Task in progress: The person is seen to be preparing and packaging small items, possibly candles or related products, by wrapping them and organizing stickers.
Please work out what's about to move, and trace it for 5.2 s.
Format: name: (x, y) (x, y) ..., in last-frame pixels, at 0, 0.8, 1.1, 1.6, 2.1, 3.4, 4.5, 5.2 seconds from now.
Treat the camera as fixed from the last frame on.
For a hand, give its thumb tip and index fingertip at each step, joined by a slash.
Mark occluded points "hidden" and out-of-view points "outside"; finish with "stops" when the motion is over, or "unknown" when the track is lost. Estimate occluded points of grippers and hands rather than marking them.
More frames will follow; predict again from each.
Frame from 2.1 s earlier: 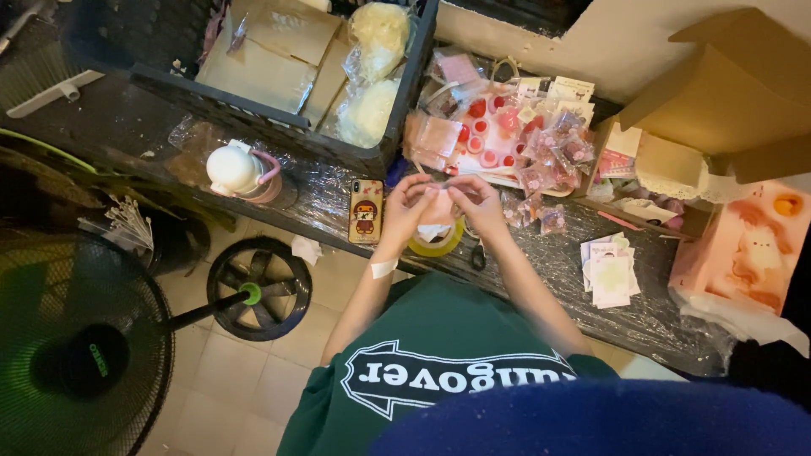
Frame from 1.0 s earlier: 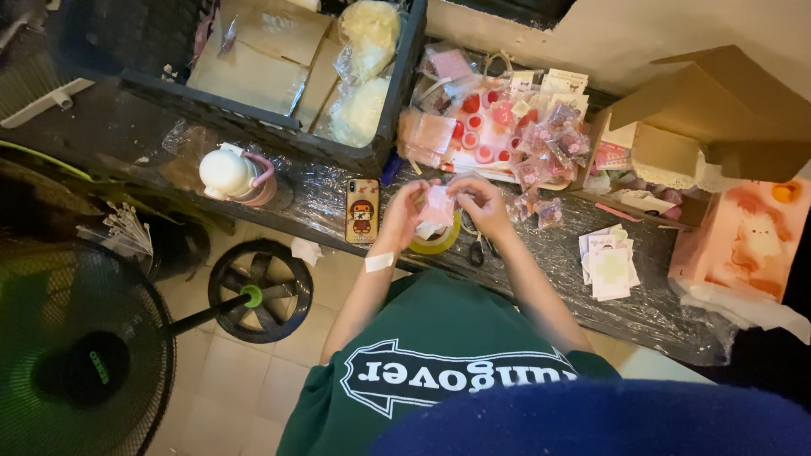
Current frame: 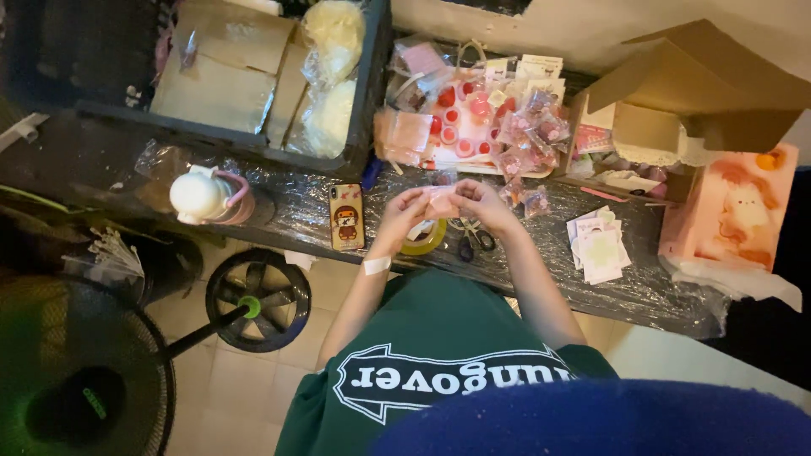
small clear bag with pink item: (440, 200) (564, 210) (559, 205) stops
left hand: (426, 198)/(431, 192) (422, 193)/(424, 187) (422, 193)/(424, 189) (434, 223)/(428, 218) (430, 238)/(424, 226) (415, 215)/(412, 209) (631, 218)/(635, 210) (629, 216)/(628, 209)
right hand: (451, 198)/(450, 193) (560, 223)/(572, 218) (556, 225)/(577, 200) (570, 228)/(572, 220) (572, 220)/(571, 214) (447, 208)/(447, 205) (671, 197)/(689, 190) (663, 195)/(683, 189)

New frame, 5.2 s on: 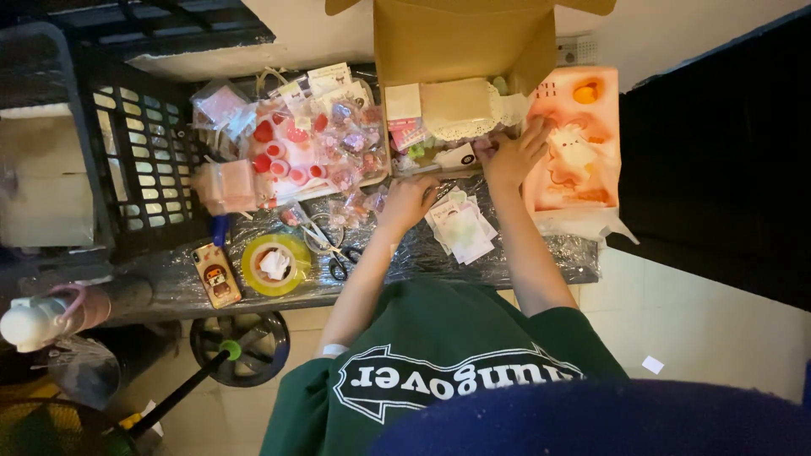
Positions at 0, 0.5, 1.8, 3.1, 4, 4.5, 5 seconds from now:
crumpled white tissue: (274, 263) (274, 263) hidden (249, 254) (276, 258) (274, 253) (269, 259)
small pink candle: hidden hidden (218, 306) (215, 269) (217, 282) stops
left hand: (435, 192)/(434, 185) (420, 198)/(420, 193) (232, 303)/(211, 300) (222, 278)/(212, 262) (229, 283)/(204, 257) (226, 282)/(208, 258) (230, 278)/(212, 257)
right hand: (479, 149)/(495, 137) (477, 143)/(495, 126) (269, 264)/(269, 260) (232, 249)/(230, 252) (252, 251)/(253, 244) (251, 243)/(245, 247) (243, 253)/(241, 251)

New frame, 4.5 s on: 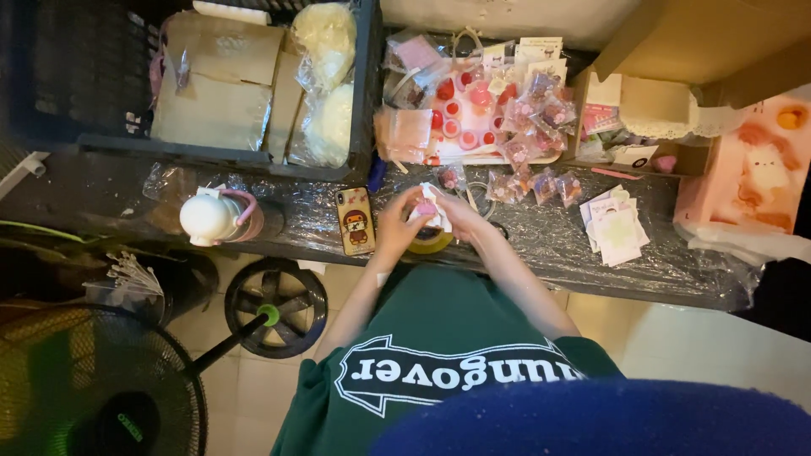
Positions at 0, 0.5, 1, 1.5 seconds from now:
small pink candle: (423, 209) (418, 211) (421, 206) (396, 200)
left hand: (433, 216)/(420, 187) (432, 214)/(419, 188) (432, 210)/(417, 180) (405, 205)/(392, 184)
right hand: (431, 190)/(417, 193) (431, 196)/(419, 195) (433, 193)/(421, 196) (425, 205)/(429, 189)

